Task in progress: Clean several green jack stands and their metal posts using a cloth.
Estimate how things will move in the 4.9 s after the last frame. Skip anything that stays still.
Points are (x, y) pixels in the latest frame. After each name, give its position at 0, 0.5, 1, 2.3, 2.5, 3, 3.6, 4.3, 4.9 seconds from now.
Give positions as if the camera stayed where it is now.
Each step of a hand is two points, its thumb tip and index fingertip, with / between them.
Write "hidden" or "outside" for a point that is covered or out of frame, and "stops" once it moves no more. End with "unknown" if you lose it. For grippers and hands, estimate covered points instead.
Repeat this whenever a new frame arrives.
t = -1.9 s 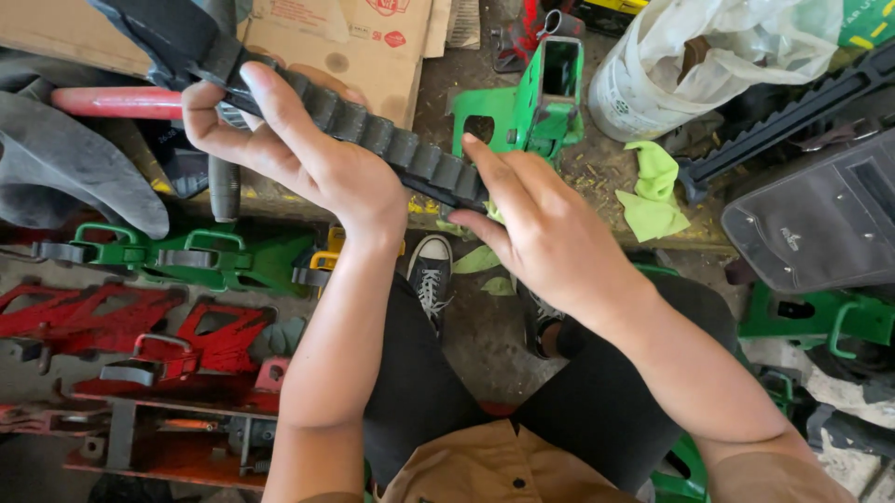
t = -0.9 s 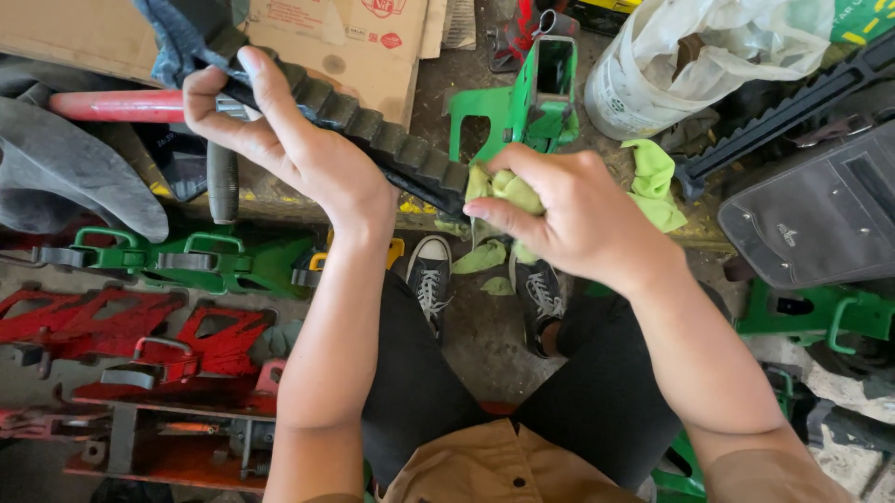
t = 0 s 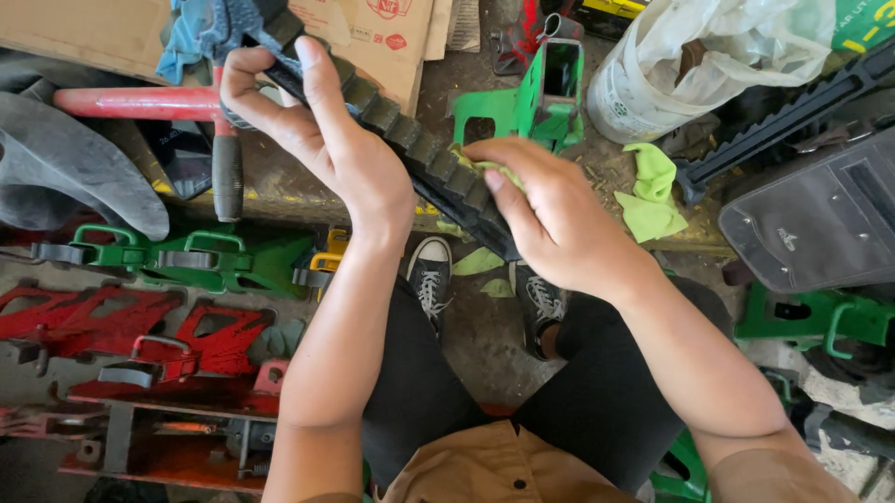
black toothed metal jack post: (385, 133) (395, 141) (390, 137) (391, 131) (394, 129) (397, 132) (407, 132) stops
light green cleaning cloth: (492, 170) (531, 206) (480, 174) (493, 169) (493, 167) (489, 174) (488, 184) (490, 187) (492, 192)
left hand: (299, 65)/(280, 70) (310, 65)/(294, 69) (305, 62)/(283, 67) (306, 83)/(303, 77) (315, 84)/(310, 77) (338, 79)/(320, 82) (345, 72)/(327, 76) (346, 70)/(332, 75) (348, 66)/(333, 70)
right hand: (486, 178)/(476, 154) (509, 210)/(471, 182) (475, 198)/(471, 159) (462, 187)/(464, 154) (460, 188)/(463, 151) (453, 186)/(459, 147) (450, 193)/(459, 152) (450, 200)/(460, 162) (451, 201)/(466, 169)

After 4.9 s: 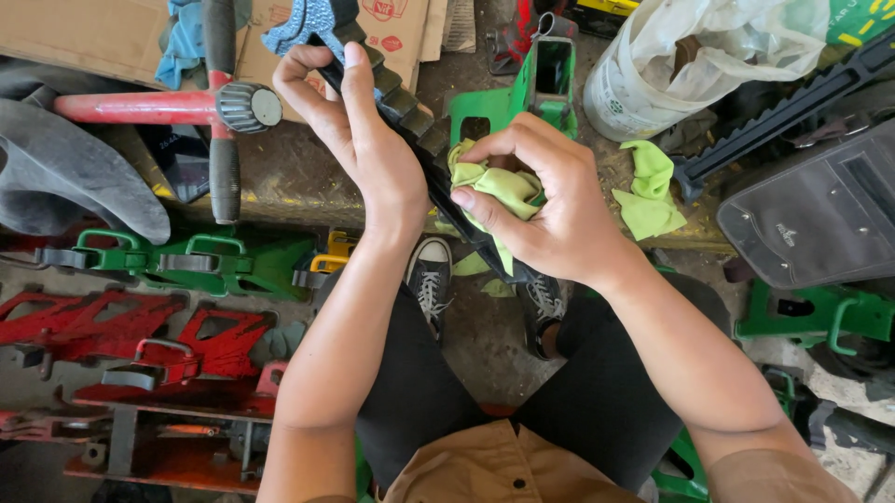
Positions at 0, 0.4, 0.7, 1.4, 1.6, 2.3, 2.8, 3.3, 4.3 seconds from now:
black toothed metal jack post: (417, 129) (424, 134) (426, 135) (426, 138) (428, 141) (430, 143) (431, 143) (431, 144) (439, 159)
left hand: (351, 61)/(335, 65) (365, 55)/(348, 60) (367, 55)/(349, 62) (373, 58)/(355, 62) (376, 60)/(356, 63) (380, 60)/(362, 65) (382, 60)/(362, 65) (385, 61)/(363, 66) (411, 61)/(371, 64)

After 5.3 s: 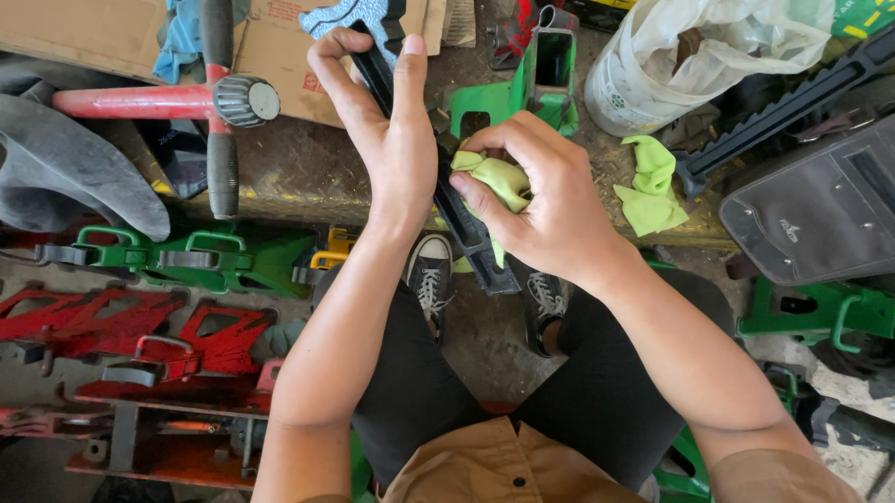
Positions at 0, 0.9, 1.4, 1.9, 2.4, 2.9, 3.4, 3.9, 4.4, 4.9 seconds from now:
black toothed metal jack post: (441, 151) (443, 156) (443, 155) (443, 154) (441, 154) (442, 155) (441, 155) (419, 141) (402, 145) (373, 156)
light green cleaning cloth: (495, 179) (496, 180) (496, 178) (495, 177) (493, 177) (493, 177) (490, 177) (496, 197) (520, 229) (541, 205)
left hand: (408, 47)/(372, 55) (413, 48)/(375, 56) (415, 49)/(377, 56) (413, 50)/(376, 57) (413, 47)/(374, 55) (412, 48)/(375, 55) (411, 43)/(373, 53) (369, 43)/(338, 49) (341, 42)/(349, 64) (289, 56)/(356, 69)
right hand: (454, 184)/(468, 152) (455, 184)/(470, 153) (456, 181)/(470, 152) (454, 181)/(470, 150) (453, 181)/(469, 150) (453, 182)/(467, 149) (449, 184)/(464, 152) (459, 211)/(468, 186) (500, 217)/(493, 206) (541, 137)/(502, 163)

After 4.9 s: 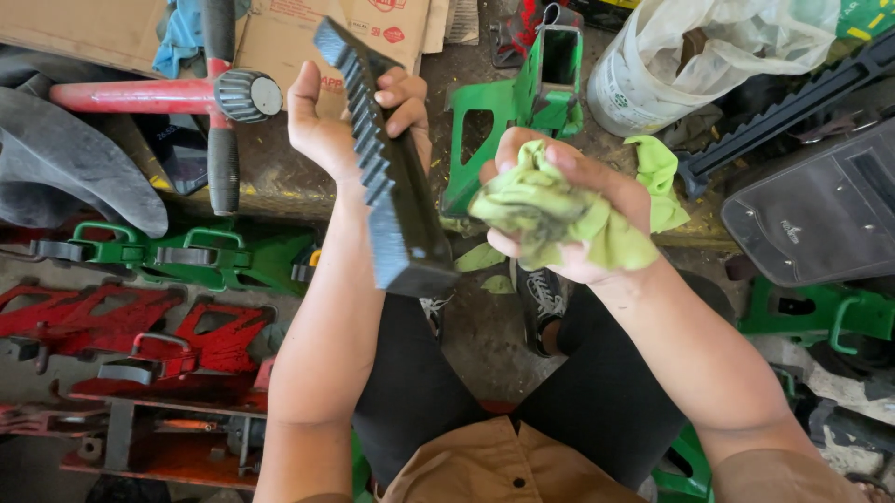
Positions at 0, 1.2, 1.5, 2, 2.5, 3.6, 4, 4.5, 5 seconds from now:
black toothed metal jack post: (385, 161) (401, 148) (394, 155) (402, 158) (405, 172) (457, 185) (510, 200) (508, 197) (504, 189)
light green cleaning cloth: (552, 212) (525, 231) (481, 184) (502, 209) (498, 226) (554, 149) (667, 79) (608, 113) (657, 108)
left hand: (307, 61)/(373, 76) (334, 68)/(342, 74) (324, 64)/(355, 91) (337, 60)/(364, 85) (354, 61)/(389, 78) (417, 149)/(492, 55) (542, 184)/(514, 115) (540, 193)/(512, 129) (538, 205)/(511, 142)
right hand: (556, 146)/(515, 171) (518, 249)/(512, 197) (478, 183)/(468, 176) (475, 228)/(467, 203) (463, 267)/(463, 243) (504, 141)/(527, 133) (633, 63)/(661, 63) (617, 74)/(588, 79) (702, 102)/(688, 82)

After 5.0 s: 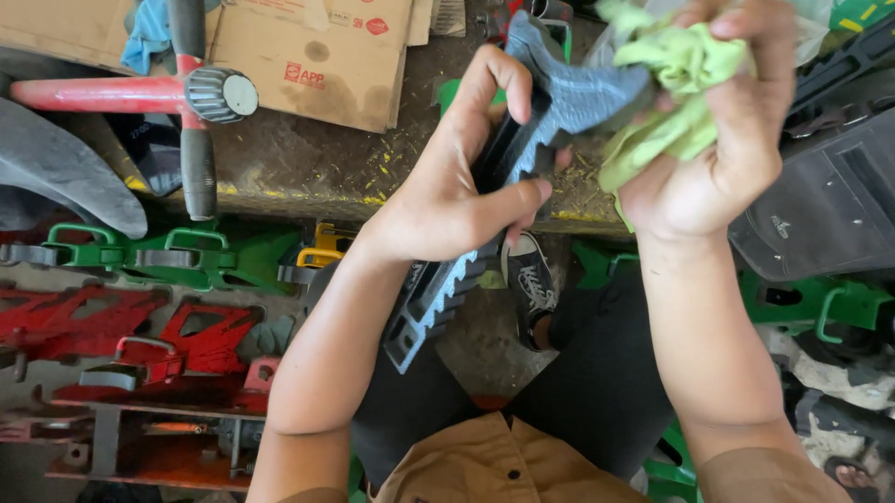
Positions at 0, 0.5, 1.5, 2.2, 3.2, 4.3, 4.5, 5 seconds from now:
black toothed metal jack post: (506, 175) (479, 172) (487, 181) (502, 128) (503, 125) (416, 106) (430, 106) (368, 104)
light green cleaning cloth: (671, 87) (583, 130) (620, 68) (576, 110) (594, 108) (499, 150) (502, 158) (495, 173)
left hand: (542, 191)/(515, 123) (520, 163)/(479, 98) (533, 191)/(508, 112) (518, 147)/(467, 71) (541, 128)/(461, 89) (381, 83)/(272, 67) (411, 87)/(294, 66) (302, 64)/(214, 38)
right hand: (721, 79)/(706, 58) (524, 124)/(541, 123) (636, 72)/(609, 66) (579, 70)/(535, 94) (575, 98)/(556, 103) (471, 147)/(475, 117) (487, 145)/(485, 132) (466, 169)/(476, 155)

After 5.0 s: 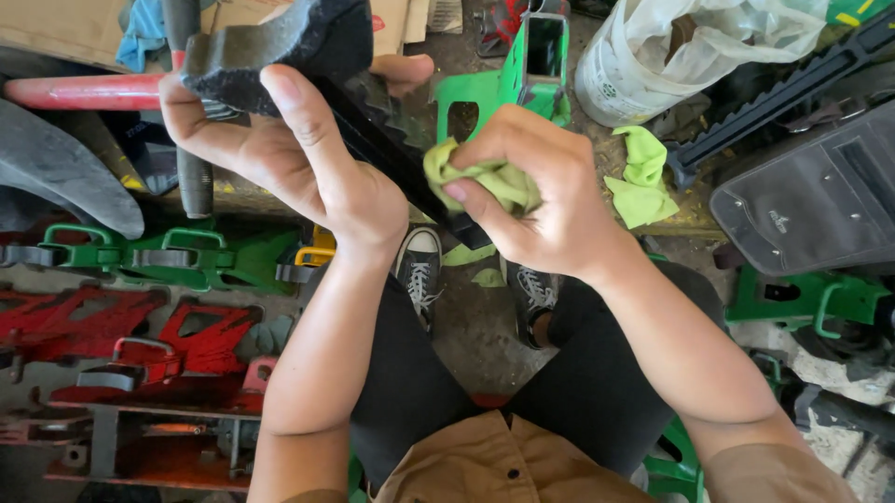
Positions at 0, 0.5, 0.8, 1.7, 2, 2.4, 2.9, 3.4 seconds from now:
black toothed metal jack post: (350, 119) (350, 117) (358, 128) (357, 155) (364, 157) (348, 138) (352, 137) (283, 116)
light green cleaning cloth: (482, 179) (495, 183) (502, 180) (549, 243) (576, 240) (532, 249) (608, 111) (666, 49)
left hand: (279, 85)/(197, 62) (247, 87)/(164, 43) (238, 80)/(199, 50) (188, 81)/(235, 37) (196, 77)/(248, 38) (190, 83)/(258, 41) (196, 116)/(171, 14) (175, 68)/(264, 75)
right hand: (454, 176)/(462, 162) (460, 180)/(468, 177) (470, 175)/(472, 180) (549, 202)/(517, 261) (602, 199)/(563, 221) (526, 292)/(529, 239) (702, 95)/(611, 128) (655, 34)/(667, 23)

